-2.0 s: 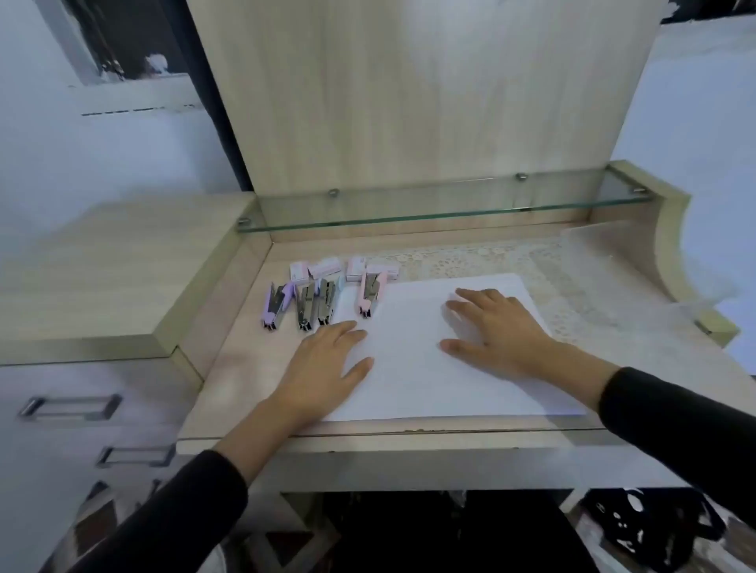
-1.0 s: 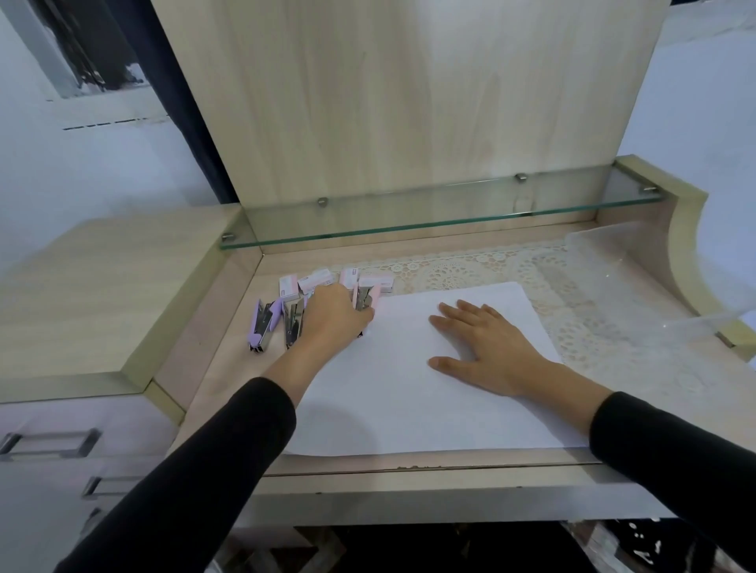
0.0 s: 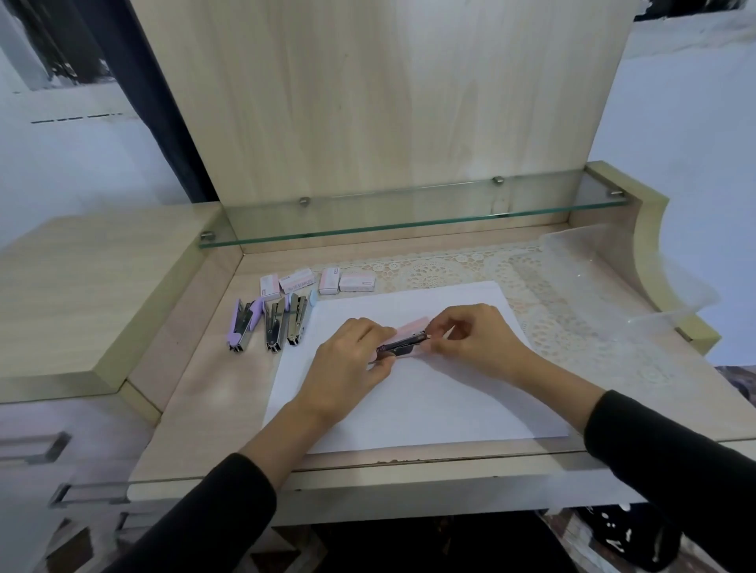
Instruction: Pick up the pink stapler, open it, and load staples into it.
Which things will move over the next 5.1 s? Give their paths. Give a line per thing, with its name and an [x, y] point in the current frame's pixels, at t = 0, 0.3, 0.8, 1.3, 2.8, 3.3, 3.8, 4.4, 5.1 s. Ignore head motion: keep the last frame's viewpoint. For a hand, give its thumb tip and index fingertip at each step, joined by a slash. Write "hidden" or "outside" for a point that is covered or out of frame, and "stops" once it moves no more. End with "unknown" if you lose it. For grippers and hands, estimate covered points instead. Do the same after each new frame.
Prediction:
pink stapler: [400, 343] [403, 341] [405, 335] [411, 341] [428, 341] [431, 342] [439, 357] [447, 358] [448, 356]
left hand: [390, 351]/[391, 331] [398, 350]/[393, 330] [414, 316]/[417, 286] [422, 324]/[424, 305] [423, 276]/[427, 273] [403, 360]/[412, 349] [450, 365]/[468, 342] [450, 361]/[465, 354] [450, 361]/[460, 355]
right hand: [417, 347]/[427, 340] [425, 346]/[430, 333] [420, 321]/[419, 308] [420, 333]/[421, 328] [441, 297]/[449, 277] [470, 321]/[475, 307] [482, 361]/[474, 349] [477, 360]/[473, 348] [475, 364]/[466, 355]

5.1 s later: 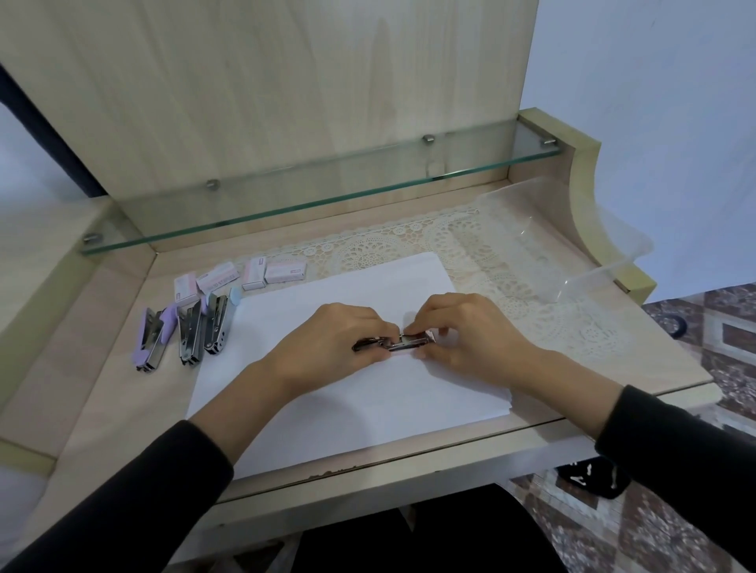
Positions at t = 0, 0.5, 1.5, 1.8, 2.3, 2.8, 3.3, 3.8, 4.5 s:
pink stapler: [382, 344] [381, 346] [379, 345] [383, 345] [373, 345] [368, 347] [357, 350] [353, 330] [351, 313]
left hand: [386, 349]/[397, 340] [388, 354]/[395, 341] [384, 350]/[397, 343] [387, 349]/[389, 340] [375, 336]/[377, 313] [365, 352]/[374, 309] [365, 362]/[368, 315] [342, 341]/[348, 320] [331, 325]/[341, 302]
right hand: [413, 349]/[403, 339] [418, 338]/[416, 343] [424, 335]/[420, 346] [425, 336]/[422, 347] [423, 338]/[410, 339] [411, 344]/[389, 338] [395, 344]/[369, 335] [402, 334]/[390, 320] [418, 298]/[394, 296]

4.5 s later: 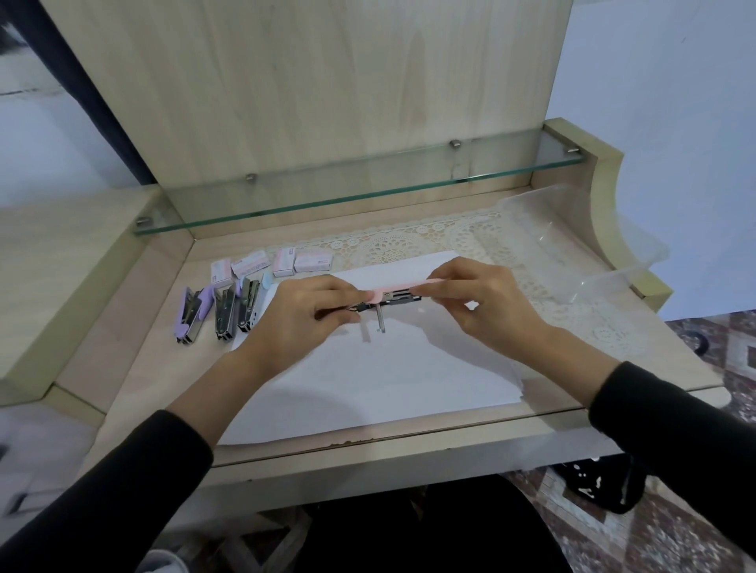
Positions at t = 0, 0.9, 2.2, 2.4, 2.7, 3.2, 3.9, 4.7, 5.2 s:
pink stapler: [376, 300] [376, 319] [380, 320] [380, 320] [380, 320] [385, 321] [387, 320] [379, 325] [363, 329]
short staple strip: hidden hidden hidden hidden hidden [486, 251] [569, 264] hidden hidden
left hand: [357, 310]/[367, 289] [357, 321]/[370, 305] [366, 324]/[378, 306] [367, 324]/[377, 307] [367, 321]/[377, 307] [374, 327]/[383, 308] [369, 327]/[383, 309] [361, 316]/[375, 313] [309, 260]/[312, 246]
right hand: [439, 290]/[416, 286] [431, 311]/[410, 304] [418, 321]/[421, 318] [418, 322]/[420, 319] [418, 310]/[418, 310] [488, 250]/[488, 246] [587, 224]/[575, 228] [426, 316]/[412, 308] [396, 299]/[404, 304]

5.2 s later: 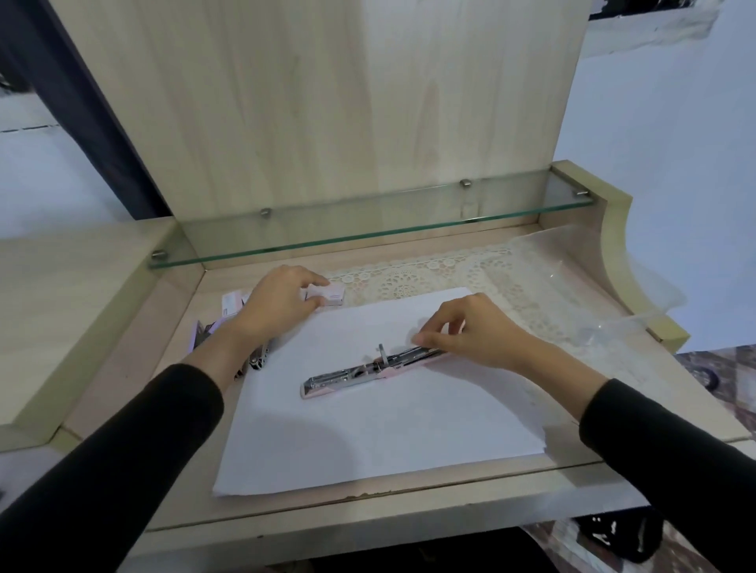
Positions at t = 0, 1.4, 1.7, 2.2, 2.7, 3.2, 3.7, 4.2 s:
small pink staple box: [324, 294] [392, 309] [401, 305] [406, 301] [399, 305] [393, 307] [380, 312] [375, 320]
left hand: [322, 295]/[325, 280] [392, 322]/[396, 285] [397, 321]/[379, 297] [394, 310]/[380, 271] [387, 318]/[383, 276] [401, 320]/[395, 289] [379, 325]/[379, 299] [381, 333]/[375, 311]
right hand: [411, 338]/[419, 343] [408, 330]/[407, 301] [416, 326]/[420, 299] [411, 327]/[415, 298] [410, 323]/[404, 295] [407, 325]/[409, 292] [415, 325]/[415, 306] [420, 317]/[416, 318]

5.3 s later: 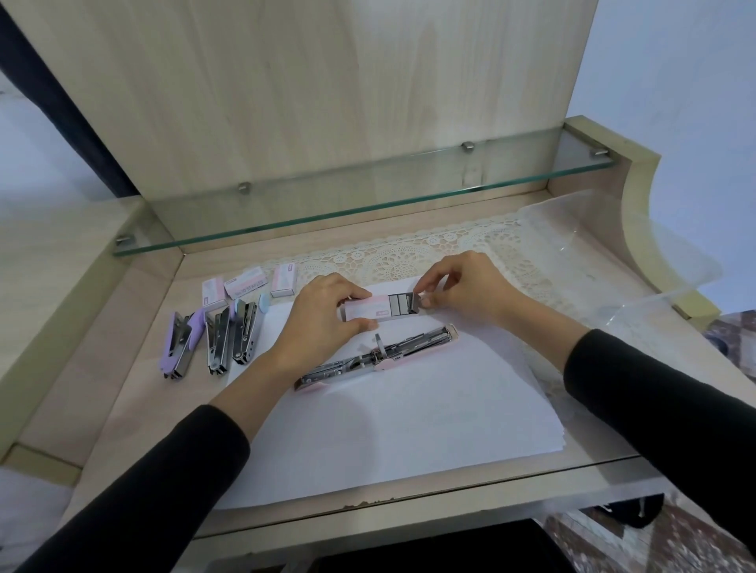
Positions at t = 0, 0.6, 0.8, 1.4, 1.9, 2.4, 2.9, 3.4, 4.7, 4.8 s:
small pink staple box: [371, 308] [371, 308] [371, 307] [372, 307] [390, 308] [390, 308] [390, 308] [390, 308] [374, 309] [373, 308]
silver staple strip: hidden [419, 301] [416, 301] [414, 300] [404, 268] [402, 273] [412, 273] [425, 288] [410, 282] [407, 282]
silver staple strip: hidden hidden hidden hidden [401, 266] [397, 272] [389, 278] [411, 297] hidden hidden
left hand: [377, 318]/[368, 291] [377, 319]/[367, 292] [377, 319]/[369, 293] [377, 321]/[372, 286] [414, 287]/[400, 260] [406, 278]/[397, 266] [398, 287]/[389, 270] [416, 304]/[414, 289] [367, 321]/[370, 292] [369, 321]/[371, 293]
right hand: [422, 301]/[417, 297] [420, 309]/[415, 300] [417, 312]/[408, 299] [421, 300]/[410, 295] [409, 272]/[408, 271] [403, 274]/[402, 274] [413, 276]/[413, 272] [432, 290]/[429, 288] [417, 286]/[416, 286] [416, 286]/[414, 285]

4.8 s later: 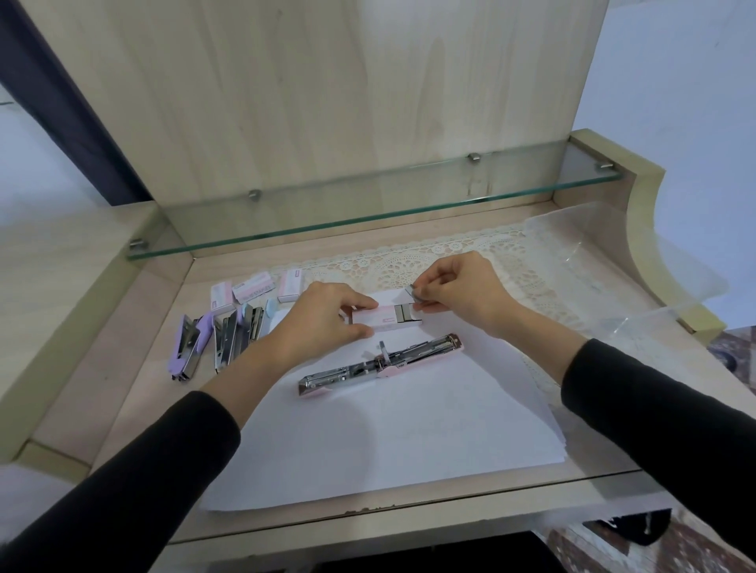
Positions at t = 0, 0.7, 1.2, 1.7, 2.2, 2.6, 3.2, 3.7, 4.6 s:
pink stapler: [382, 364] [382, 364] [382, 364] [382, 364] [387, 361] [388, 360] [388, 362] [389, 362] [397, 358]
small pink staple box: [378, 315] [388, 317] [321, 286] [330, 287] stops
silver staple strip: [412, 291] [406, 293] [400, 290] [407, 290] [418, 330] [416, 347] [411, 354] [412, 354] [422, 356]
left hand: [374, 328]/[376, 300] [389, 326]/[389, 300] [313, 293]/[316, 270] [335, 289]/[332, 270] [400, 368]/[388, 349] [391, 359]/[387, 350] [391, 358]/[388, 350] [390, 358]/[388, 349] [398, 347]/[397, 342]
right hand: [421, 294]/[419, 294] [410, 298]/[412, 296] [404, 294]/[401, 287] [413, 296]/[404, 289] [428, 334]/[413, 326] [425, 345]/[409, 342] [417, 352]/[405, 347] [430, 352]/[415, 348] [455, 359]/[445, 349]

